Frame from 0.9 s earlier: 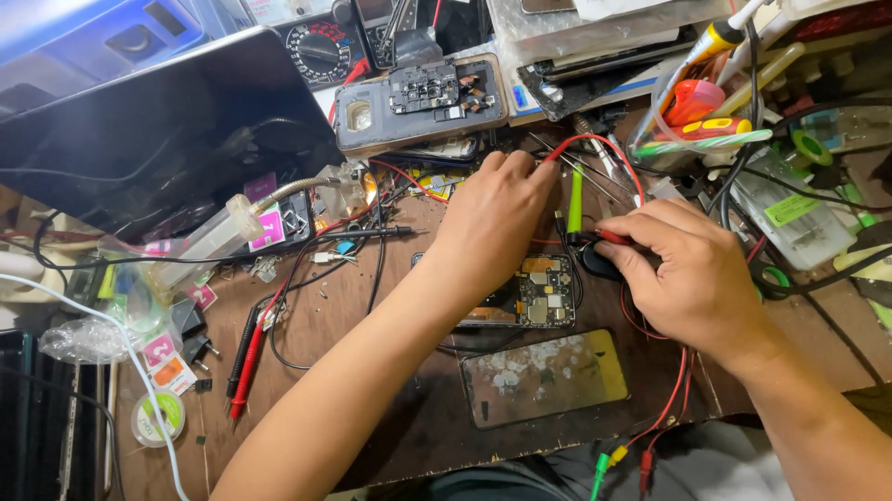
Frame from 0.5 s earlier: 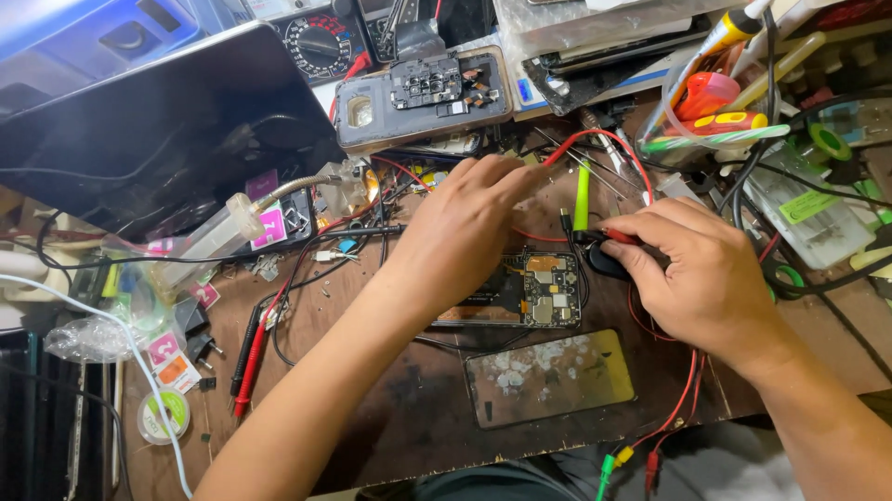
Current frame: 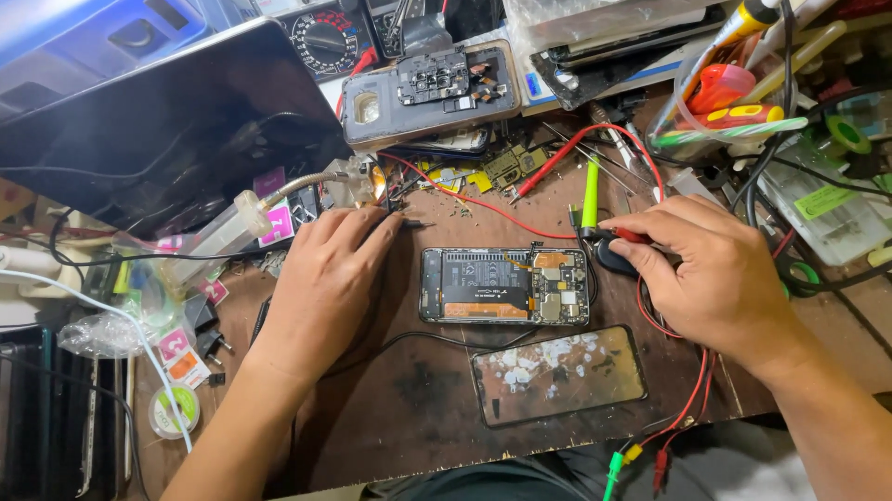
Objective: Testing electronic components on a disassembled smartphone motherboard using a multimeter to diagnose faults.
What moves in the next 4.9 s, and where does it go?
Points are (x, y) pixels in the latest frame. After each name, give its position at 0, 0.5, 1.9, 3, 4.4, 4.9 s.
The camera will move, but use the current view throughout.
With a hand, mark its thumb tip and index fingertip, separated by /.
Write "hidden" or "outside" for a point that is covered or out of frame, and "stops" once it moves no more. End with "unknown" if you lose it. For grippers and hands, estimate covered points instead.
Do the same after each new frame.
red multimeter probe: (539, 171) (539, 171) (539, 171) (539, 171) (560, 172) (606, 165)
black multimeter probe: (396, 225) (483, 257) hidden (528, 270) (536, 225) (522, 219)
red alligator clip lead: (629, 235) (606, 262) hidden (586, 253) (619, 217) (603, 230)
left hand: (365, 255)/(397, 220) (451, 282)/(499, 249) (543, 280)/(554, 269) (569, 243)/(582, 215) (554, 205)/(561, 211) (571, 199)/(599, 204)
right hand: (617, 244)/(614, 227) (631, 244)/(589, 243) (602, 283)/(575, 258) (588, 244)/(578, 234) (606, 225)/(619, 210) (595, 245)/(603, 221)

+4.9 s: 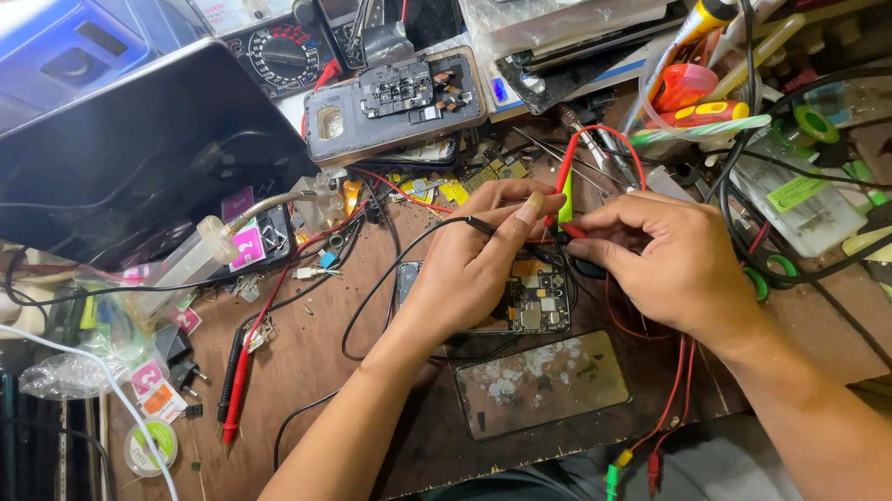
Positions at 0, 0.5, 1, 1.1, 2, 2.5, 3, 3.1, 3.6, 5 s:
red multimeter probe: (563, 171) (579, 180) (589, 185) (591, 185) (601, 185) (628, 193) (626, 209) (621, 211) (591, 228) (594, 234)
black multimeter probe: (488, 227) (500, 243) (510, 254) (509, 252) (510, 257) (500, 273) (485, 273) (468, 272) (482, 272) (521, 277)
red alligator clip lead: (574, 231) (569, 250) (570, 250) (571, 250) hidden hidden (644, 317) (644, 317) hidden hidden
left hand: (533, 206)/(566, 206) (540, 215)/(576, 220) (546, 227)/(582, 226) (545, 225)/(581, 225) (553, 230)/(587, 228) (537, 257)/(566, 218) (496, 277)/(511, 266) (484, 271)/(502, 262) (479, 272)/(499, 260) (483, 285)/(481, 299)
right hand: (567, 247)/(574, 223) (572, 261)/(573, 244) (571, 260)/(572, 243) (571, 260)/(572, 242) (564, 247)/(569, 217) (579, 226)/(592, 204) (566, 230)/(580, 211) (565, 232)/(569, 217) (543, 250)/(541, 237) (543, 253)/(539, 244)

